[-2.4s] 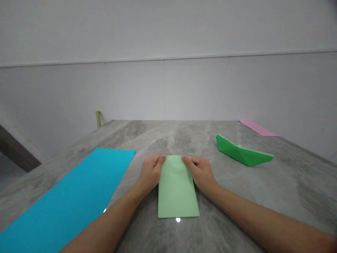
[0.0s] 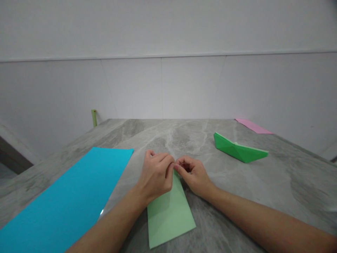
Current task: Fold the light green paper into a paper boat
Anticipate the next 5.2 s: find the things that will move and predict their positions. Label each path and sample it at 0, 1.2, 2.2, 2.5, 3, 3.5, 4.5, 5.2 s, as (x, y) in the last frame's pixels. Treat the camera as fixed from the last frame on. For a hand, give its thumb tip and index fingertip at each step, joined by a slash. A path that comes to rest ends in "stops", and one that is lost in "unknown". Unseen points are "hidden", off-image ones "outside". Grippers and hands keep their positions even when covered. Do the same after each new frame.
light green folded paper: (168, 205) (156, 182) (171, 174) (175, 173) (174, 183) (171, 183) (167, 182) (163, 196)
left hand: (172, 165)/(173, 169) (152, 147)/(153, 150) (164, 150)/(163, 147) (171, 158)/(172, 158) (172, 160)/(171, 163) (171, 160)/(170, 162) (164, 155)/(164, 158) (169, 159)/(171, 166)
right hand: (174, 166)/(176, 170) (172, 175)/(172, 179) (184, 158)/(186, 164) (186, 154)/(186, 159) (184, 155)/(185, 161) (187, 154)/(187, 158) (185, 155)/(185, 160) (175, 166)/(178, 172)

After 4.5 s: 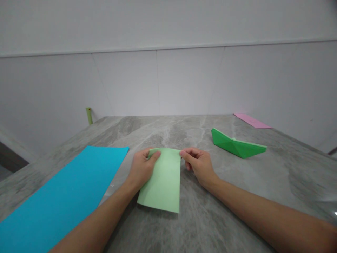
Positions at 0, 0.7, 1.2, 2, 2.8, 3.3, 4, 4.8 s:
light green folded paper: (162, 180) (158, 195) (160, 200) (144, 172) (171, 201) (174, 209) (172, 212) (175, 219)
left hand: (159, 153)/(159, 156) (164, 157)/(166, 164) (164, 155)/(164, 161) (134, 141)/(137, 145) (165, 159)/(165, 165) (171, 164)/(171, 169) (171, 166)/(171, 169) (170, 169)/(169, 174)
right hand: (180, 152)/(181, 157) (170, 163)/(173, 170) (168, 168)/(171, 175) (173, 172)/(177, 176) (172, 163)/(174, 165) (174, 162)/(177, 167) (174, 164)/(177, 167) (172, 169)/(175, 173)

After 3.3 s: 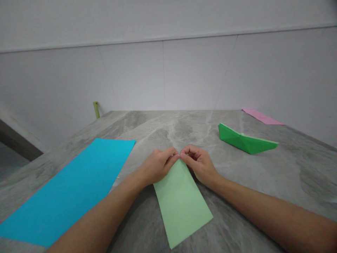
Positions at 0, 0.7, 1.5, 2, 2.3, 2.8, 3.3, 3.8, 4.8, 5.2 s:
light green folded paper: (180, 199) (178, 202) (181, 208) (183, 201) (185, 204) (179, 201) (174, 200) (175, 202) (173, 199) (172, 199)
left hand: (177, 157)/(176, 162) (177, 158)/(177, 161) (176, 162)/(175, 167) (172, 159)/(166, 164) (172, 161)/(165, 167) (169, 156)/(171, 163) (168, 146)/(170, 169) (170, 148)/(172, 172) stops
right hand: (180, 155)/(182, 160) (181, 156)/(182, 160) (178, 162)/(180, 166) (176, 165)/(179, 168) (175, 168)/(178, 171) (175, 170)/(180, 172) (173, 170)/(178, 174) stops

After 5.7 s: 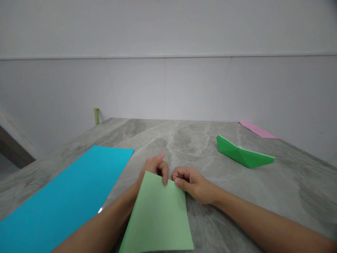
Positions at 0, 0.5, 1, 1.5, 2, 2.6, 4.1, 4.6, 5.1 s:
light green folded paper: (159, 214) (145, 202) (151, 201) (171, 215) (166, 169) (167, 163) (158, 185) (152, 190) (178, 183)
left hand: (166, 153)/(166, 183) (152, 147)/(148, 170) (172, 167)/(167, 180) unknown
right hand: (174, 180)/(178, 185) (177, 176)/(181, 182) (181, 163)/(177, 161) (174, 173)/(175, 177) (184, 158)/(187, 165) (186, 156)/(189, 164) (178, 166)/(181, 171) (182, 160)/(182, 164) (195, 150)/(189, 163)

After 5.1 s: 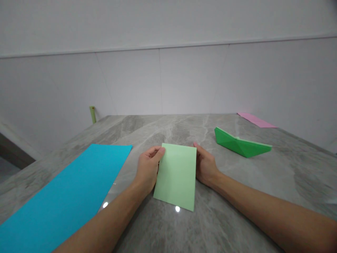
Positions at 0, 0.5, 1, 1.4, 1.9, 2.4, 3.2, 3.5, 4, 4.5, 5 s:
light green folded paper: (176, 176) (174, 171) (176, 176) (176, 175) (179, 179) (180, 177) (174, 177) (178, 174) (183, 165) (185, 159) (173, 177)
left hand: (167, 149)/(167, 151) (168, 149)/(167, 148) (172, 154)/(172, 153) (167, 149)/(169, 156) (164, 147)/(161, 156) (169, 151)/(165, 163) (162, 147)/(157, 161) (164, 149)/(161, 161) (176, 158)/(170, 175) (179, 174)/(173, 192) (168, 154)/(168, 160)
right hand: (193, 143)/(187, 156) (182, 152)/(180, 153) (186, 148)/(186, 158) (188, 147)/(190, 159) (183, 151)/(184, 159) (183, 150)/(183, 157) (180, 155)/(180, 163) (180, 154)/(180, 162) (188, 146)/(185, 152) (190, 143)/(189, 150) (185, 147)/(187, 161)

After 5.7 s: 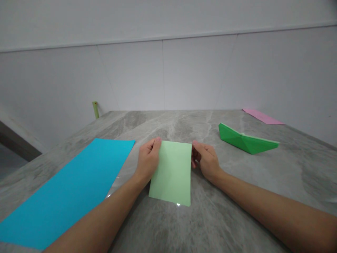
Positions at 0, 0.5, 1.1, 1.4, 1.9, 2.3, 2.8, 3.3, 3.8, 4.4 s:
light green folded paper: (173, 172) (172, 172) (175, 177) (177, 178) (160, 177) (159, 175) (176, 169) (177, 167) (174, 171) (181, 175)
left hand: (160, 140)/(156, 152) (159, 139)/(156, 152) (166, 141)/(172, 144) (161, 137)/(168, 151) (136, 128)/(140, 151) (130, 130)/(138, 152) (163, 138)/(169, 138) (168, 143)/(170, 145) (165, 142)/(167, 145) (166, 145)/(163, 156)
right hand: (192, 142)/(192, 158) (192, 143)/(192, 160) (182, 153)/(188, 162) (182, 152)/(187, 160) (184, 149)/(188, 158) (186, 147)/(191, 157) (188, 145)/(188, 154) (186, 146)/(186, 153) (190, 142)/(190, 156) (185, 145)/(187, 156)

